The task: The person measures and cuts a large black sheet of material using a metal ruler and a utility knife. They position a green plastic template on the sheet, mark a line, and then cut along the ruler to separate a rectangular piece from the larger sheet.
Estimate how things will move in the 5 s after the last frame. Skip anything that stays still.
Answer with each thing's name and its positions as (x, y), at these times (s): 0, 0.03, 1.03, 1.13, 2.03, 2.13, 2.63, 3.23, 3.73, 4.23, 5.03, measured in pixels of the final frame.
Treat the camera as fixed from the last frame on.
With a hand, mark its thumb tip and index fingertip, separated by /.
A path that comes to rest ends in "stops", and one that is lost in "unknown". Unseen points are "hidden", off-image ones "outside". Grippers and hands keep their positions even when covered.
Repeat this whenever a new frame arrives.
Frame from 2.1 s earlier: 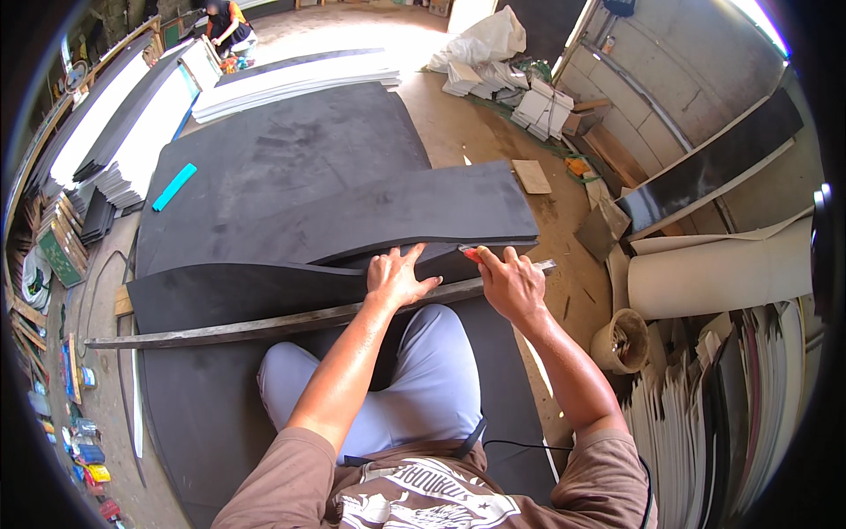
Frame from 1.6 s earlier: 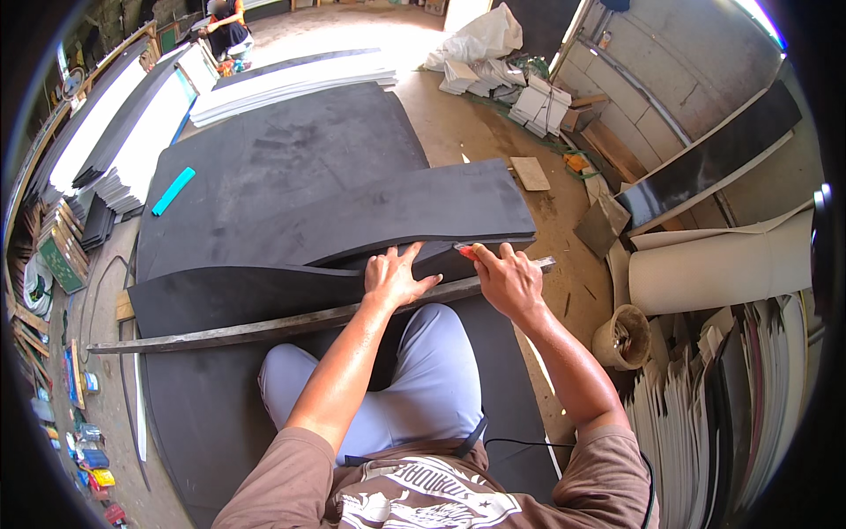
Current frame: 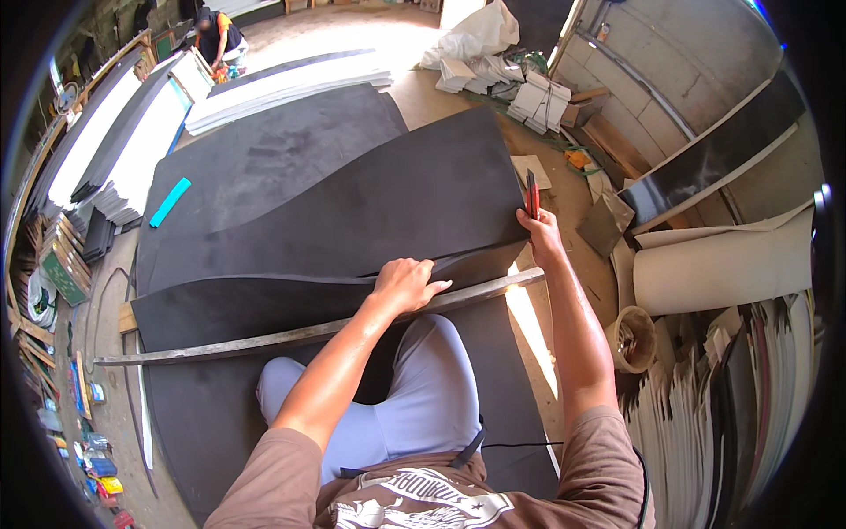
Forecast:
red utility knife: (533, 197) (533, 196) (467, 268) (464, 268) (481, 265) (485, 265) (480, 263) (480, 263) (485, 261) (517, 261) (497, 262)
long black foam strip: (377, 212) (377, 213) (363, 222) (363, 222) (366, 222) (366, 222) (365, 223) (366, 222) (367, 222) stops
left hand: (446, 283)/(425, 270) (447, 281)/(426, 270) (463, 299)/(437, 253) stops
right hand: (516, 208)/(526, 220) (516, 208)/(525, 220) (492, 282)/(478, 261) (487, 284)/(476, 262) (491, 273)/(494, 259) (496, 273)/(499, 259) (494, 272)/(495, 260) (490, 270)/(492, 259) (497, 268)/(498, 258) (527, 270)/(529, 259) (510, 270)/(511, 259)

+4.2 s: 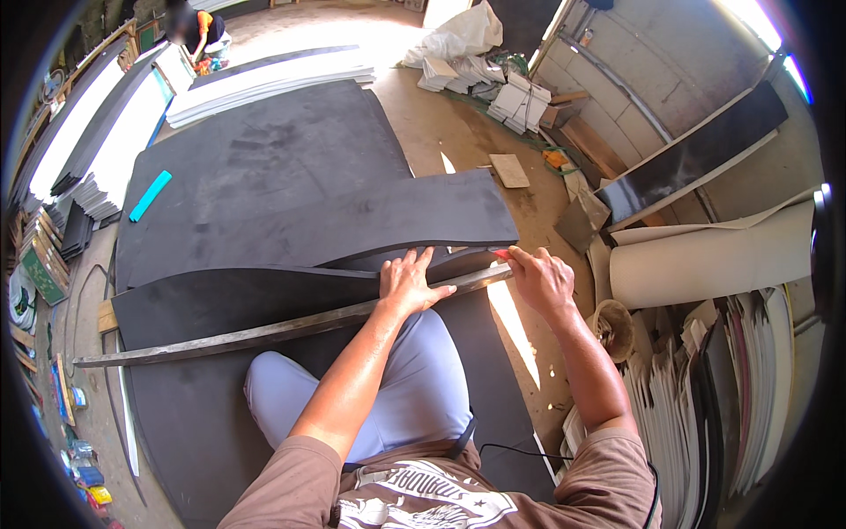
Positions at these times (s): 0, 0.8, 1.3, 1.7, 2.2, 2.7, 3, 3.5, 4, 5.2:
red utility knife: (504, 254) (484, 254) (502, 254) (523, 253) (515, 251) (514, 248) (511, 248) (512, 247) (567, 240) (519, 247)
long black foam strip: (354, 220) (358, 221) (357, 225) (357, 227) (356, 227) (355, 227) (356, 226) (355, 226) (358, 225) (241, 236)
long black foam strip: (297, 292) (300, 293) (301, 293) (302, 294) (303, 293) (304, 292) (304, 292) (303, 293) (308, 292) (312, 280)
left hand: (453, 292)/(427, 247) (450, 293)/(426, 246) (450, 293)/(426, 246) (450, 296)/(428, 248) (449, 294)/(425, 247) (447, 293)/(424, 244) (448, 294)/(425, 243) (451, 292)/(424, 243) (453, 288)/(426, 240) (423, 268)/(405, 240)
right hand: (513, 262)/(514, 252) (497, 262)/(498, 252) (513, 264)/(513, 254) (530, 260)/(531, 252) (525, 259)/(526, 251) (525, 258)/(525, 249) (522, 254)/(521, 248) (522, 253)/(521, 246) (571, 246)/(573, 241) (520, 261)/(526, 256)

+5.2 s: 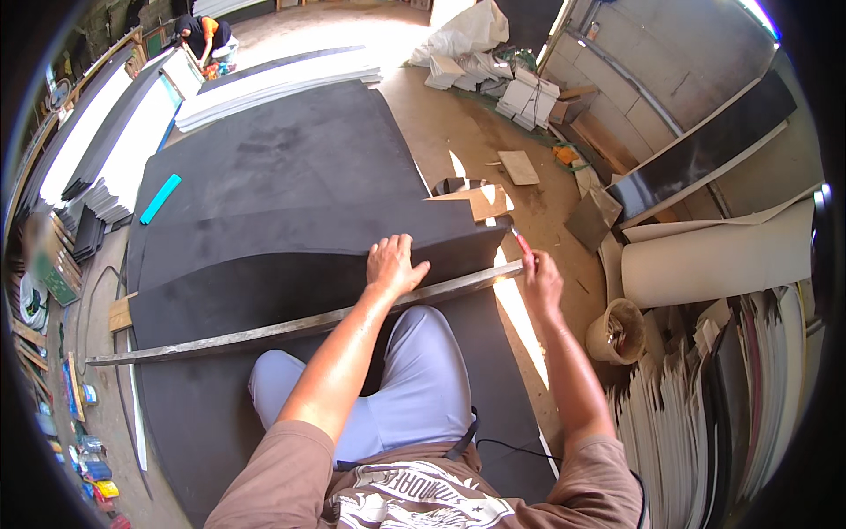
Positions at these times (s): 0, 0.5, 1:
red utility knife: (524, 245) (434, 296) (344, 316)
long metal ruler: (317, 320) (314, 331) (283, 346)
long black foam strip: (315, 280) (301, 282) (273, 296)
left hand: (425, 267)/(407, 240) (343, 299)/(319, 279) (286, 299)/(268, 286)
right hand: (524, 259)/(532, 254) (441, 309)/(446, 296) (331, 294)/(333, 286)

